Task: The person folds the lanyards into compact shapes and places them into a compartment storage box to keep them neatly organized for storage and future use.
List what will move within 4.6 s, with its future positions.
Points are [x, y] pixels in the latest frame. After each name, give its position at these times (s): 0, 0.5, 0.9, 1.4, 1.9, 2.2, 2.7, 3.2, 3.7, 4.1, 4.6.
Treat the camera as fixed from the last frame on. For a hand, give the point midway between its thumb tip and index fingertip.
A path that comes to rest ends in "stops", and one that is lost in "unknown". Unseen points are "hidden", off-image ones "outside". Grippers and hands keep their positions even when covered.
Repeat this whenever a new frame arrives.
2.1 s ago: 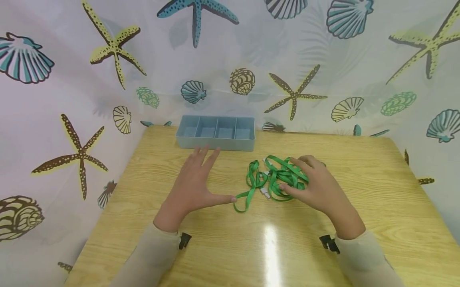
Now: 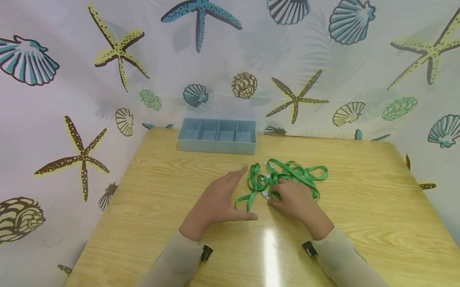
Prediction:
left hand: [253, 188] [254, 189] [254, 190] [255, 189] [254, 191] [255, 190] [263, 187] [264, 183] [263, 178] [263, 178] [259, 176]
right hand: [269, 196] [269, 196] [272, 194] [269, 187] [264, 177] [265, 174] [266, 170] [265, 171] [260, 176] [259, 176] [266, 171]

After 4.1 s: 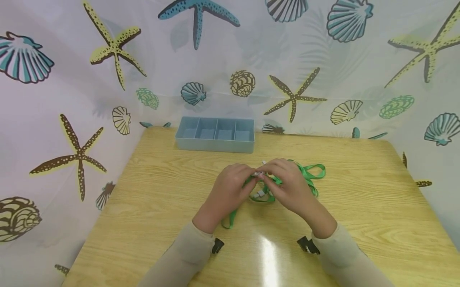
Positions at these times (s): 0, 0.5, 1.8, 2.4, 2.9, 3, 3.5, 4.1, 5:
green lanyard with white clip: [254, 177] [252, 174] [255, 172] [254, 169] [254, 163] [254, 162] [257, 156] [271, 155] [297, 147]
left hand: [261, 176] [258, 175] [253, 174] [251, 173] [247, 164] [246, 163] [249, 159] [250, 173] [249, 173]
right hand: [257, 174] [264, 170] [282, 160] [299, 154] [311, 150] [312, 149] [322, 143] [345, 130] [377, 121]

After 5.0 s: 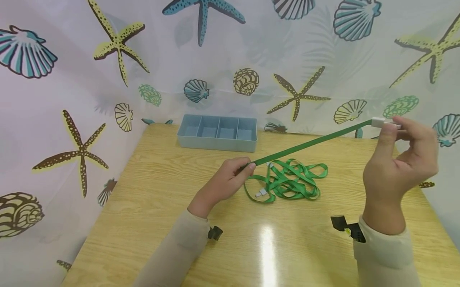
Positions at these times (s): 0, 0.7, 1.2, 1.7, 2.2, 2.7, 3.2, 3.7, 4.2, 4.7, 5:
green lanyard with white clip: [302, 147] [314, 145] [317, 144] [318, 148] [320, 149] [321, 148] [322, 148] [322, 154] [315, 154] [305, 165] [293, 166]
left hand: [253, 171] [249, 169] [249, 163] [241, 169] [241, 170] [238, 167] [234, 163] [238, 165] [242, 167] [253, 167] [263, 166]
right hand: [385, 121] [414, 120] [424, 123] [438, 124] [440, 125] [444, 125] [447, 125] [448, 125] [397, 122] [354, 122] [334, 125]

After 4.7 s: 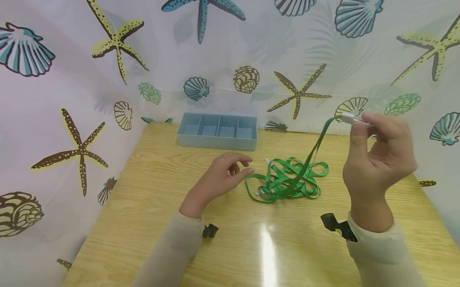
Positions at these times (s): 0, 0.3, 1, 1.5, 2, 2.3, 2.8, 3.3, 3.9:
green lanyard with white clip: [306, 164] [294, 165] [283, 164] [280, 163] [278, 164] [275, 164] [276, 157] stops
left hand: [254, 166] [264, 165] [288, 176] [282, 178] [278, 173] [276, 171] [272, 167] [270, 164] [267, 160]
right hand: [357, 120] [336, 124] [316, 125] [313, 127] [319, 129] [324, 131] [334, 131] [348, 134] [366, 144]

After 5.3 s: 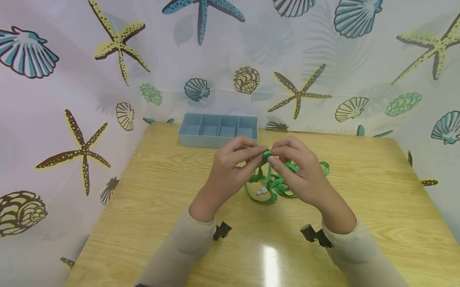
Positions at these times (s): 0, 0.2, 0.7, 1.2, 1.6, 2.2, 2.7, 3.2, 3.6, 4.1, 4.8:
green lanyard with white clip: [266, 159] [266, 164] [266, 162] [268, 166] [265, 165] [266, 168] [264, 167] [263, 167] [259, 168] [257, 168] [256, 170]
left hand: [266, 153] [265, 153] [265, 154] [265, 154] [265, 155] [266, 155] [265, 154] [264, 153] [259, 147] [254, 142] [247, 142]
right hand: [268, 159] [268, 162] [268, 166] [271, 170] [270, 161] [264, 175] [258, 175] [257, 176] [261, 185] [263, 189] [263, 191]

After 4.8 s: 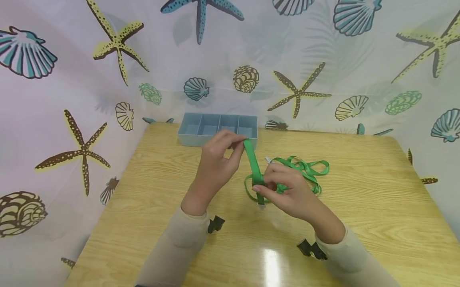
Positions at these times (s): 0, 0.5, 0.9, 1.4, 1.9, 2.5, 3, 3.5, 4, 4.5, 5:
green lanyard with white clip: [255, 170] [257, 170] [262, 172] [272, 168] [277, 170] [278, 169] [274, 168] [274, 164] [271, 163] [266, 168] [267, 166]
left hand: [247, 142] [248, 148] [254, 155] [262, 167] [269, 179] [270, 183] [268, 177] [273, 181] [267, 171] [260, 161] [264, 164]
right hand: [263, 190] [261, 189] [265, 186] [272, 171] [278, 166] [275, 163] [270, 162] [269, 157] [272, 164] [272, 177] [271, 175]

